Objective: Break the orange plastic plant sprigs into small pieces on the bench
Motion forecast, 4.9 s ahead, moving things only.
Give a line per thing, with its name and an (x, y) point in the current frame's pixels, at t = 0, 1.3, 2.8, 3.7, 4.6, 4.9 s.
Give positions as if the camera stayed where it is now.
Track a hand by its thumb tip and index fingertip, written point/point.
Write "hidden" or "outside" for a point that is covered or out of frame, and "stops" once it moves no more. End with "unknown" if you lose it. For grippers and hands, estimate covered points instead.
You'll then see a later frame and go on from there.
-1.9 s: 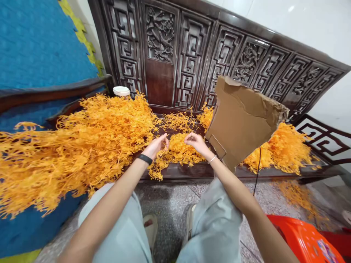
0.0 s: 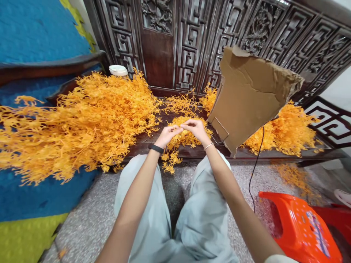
left hand: (184, 130)/(182, 132) (184, 139)/(181, 141) (175, 129)/(175, 136) (178, 127)/(174, 131) (178, 129)/(173, 136) (178, 132)/(172, 138)
right hand: (180, 126)/(183, 128) (178, 134)/(183, 136) (200, 114)/(202, 114) (189, 120)/(187, 127) (181, 128)/(183, 131) (182, 131)/(184, 133)

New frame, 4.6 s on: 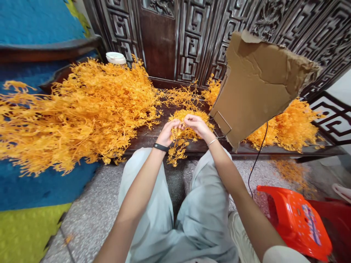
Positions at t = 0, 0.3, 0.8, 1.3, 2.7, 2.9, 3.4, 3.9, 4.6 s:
left hand: (181, 122)/(175, 129) (181, 125)/(174, 132) (164, 116)/(163, 125) (174, 119)/(175, 125) (181, 122)/(181, 123) (181, 123)/(182, 125) (181, 122)/(181, 126) (176, 120)/(177, 129) (174, 122)/(173, 130)
right hand: (184, 121)/(186, 124) (185, 124)/(187, 127) (208, 105)/(209, 108) (195, 120)/(197, 119) (182, 126)/(184, 127) (184, 125)/(184, 125) (181, 124)/(185, 126) (180, 126)/(183, 128) (179, 125)/(181, 128)

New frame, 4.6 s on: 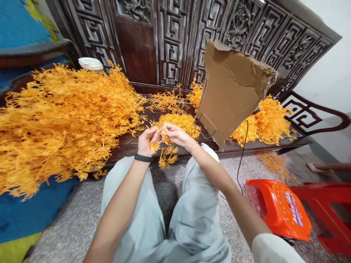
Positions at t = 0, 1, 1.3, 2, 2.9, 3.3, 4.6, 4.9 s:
left hand: (156, 127)/(155, 136) (152, 125)/(153, 133) (154, 126)/(155, 133) (155, 125)/(159, 127) (157, 122)/(159, 127) (157, 121)/(160, 131) (151, 127)/(150, 139) (149, 124)/(156, 134)
right hand: (162, 131)/(164, 132) (182, 119)/(185, 118) (182, 121)/(184, 121) (175, 120)/(177, 123) (165, 132)/(167, 131) (168, 126)/(172, 127) (198, 108)/(199, 109) (195, 113)/(197, 113)

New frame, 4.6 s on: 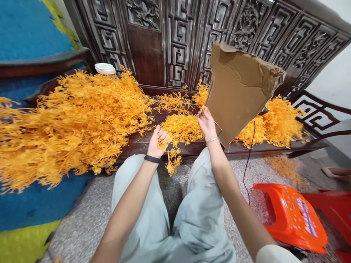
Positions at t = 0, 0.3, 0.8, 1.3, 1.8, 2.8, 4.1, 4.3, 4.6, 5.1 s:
orange plastic plant sprig: (172, 155) (169, 153) (168, 152) (167, 152) (168, 152) (183, 151) (174, 156) (173, 157) (169, 155) (169, 155)
left hand: (158, 126)/(157, 138) (157, 123)/(162, 133) (157, 123)/(165, 123) (158, 123)/(162, 126) (158, 122)/(160, 131) (170, 130)/(169, 141) (159, 130)/(166, 127) (159, 130)/(167, 127) (160, 130)/(166, 130) (160, 130)/(166, 131)
right hand: (203, 108)/(204, 109) (200, 113)/(203, 113) (192, 116)/(195, 109) (168, 133)/(172, 134) (174, 125)/(175, 126) (208, 109)/(206, 110) (172, 133)/(173, 128) (171, 137)/(172, 130) (172, 135)/(174, 131) (173, 133)/(176, 130)

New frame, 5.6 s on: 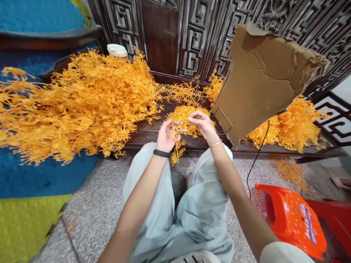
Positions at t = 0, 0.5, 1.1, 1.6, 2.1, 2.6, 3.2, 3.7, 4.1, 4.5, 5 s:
orange plastic plant sprig: (177, 145) (180, 145) (186, 144) (186, 141) (184, 142) (188, 144) (181, 153) (178, 151) (181, 154) (182, 158) (192, 135)
left hand: (172, 119)/(177, 124) (173, 120)/(174, 132) (172, 116)/(170, 129) (172, 112)/(170, 125) (170, 118)/(172, 125) (175, 118)/(175, 125) (173, 131)/(172, 138) (170, 127)/(176, 136) (179, 131)/(184, 136) (187, 124)/(191, 121) (205, 98)/(212, 101)
right hand: (187, 120)/(190, 119) (185, 119)/(189, 119) (183, 110)/(186, 112) (185, 105)/(187, 107) (191, 101)/(192, 103) (197, 100)/(198, 102) (217, 98)/(219, 98) (197, 109)/(195, 107) (202, 107)/(201, 105) (208, 116)/(206, 117) (196, 114)/(198, 117)

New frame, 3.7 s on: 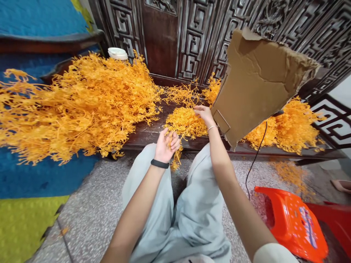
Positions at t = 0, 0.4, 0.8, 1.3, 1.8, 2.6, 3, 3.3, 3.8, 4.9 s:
orange plastic plant sprig: (175, 152) (177, 157) (180, 164) (194, 139) (169, 147) (161, 145) (168, 137) (160, 141) (167, 147) (174, 155)
left hand: (168, 128)/(174, 137) (177, 132)/(182, 137) (185, 125)/(188, 122) (202, 100)/(209, 103) (182, 118)/(177, 104) (181, 110)/(178, 113) (179, 104)/(176, 114) (179, 105)/(172, 117) (187, 115)/(163, 133) (196, 132)/(191, 135)
right hand: (195, 111)/(194, 109) (200, 109)/(199, 107) (205, 117)/(204, 118) (193, 115)/(195, 118) (187, 119)/(188, 120) (180, 117)/(182, 117) (178, 113)/(181, 116) (182, 114)/(183, 115) (193, 123)/(191, 123) (200, 118)/(201, 116)

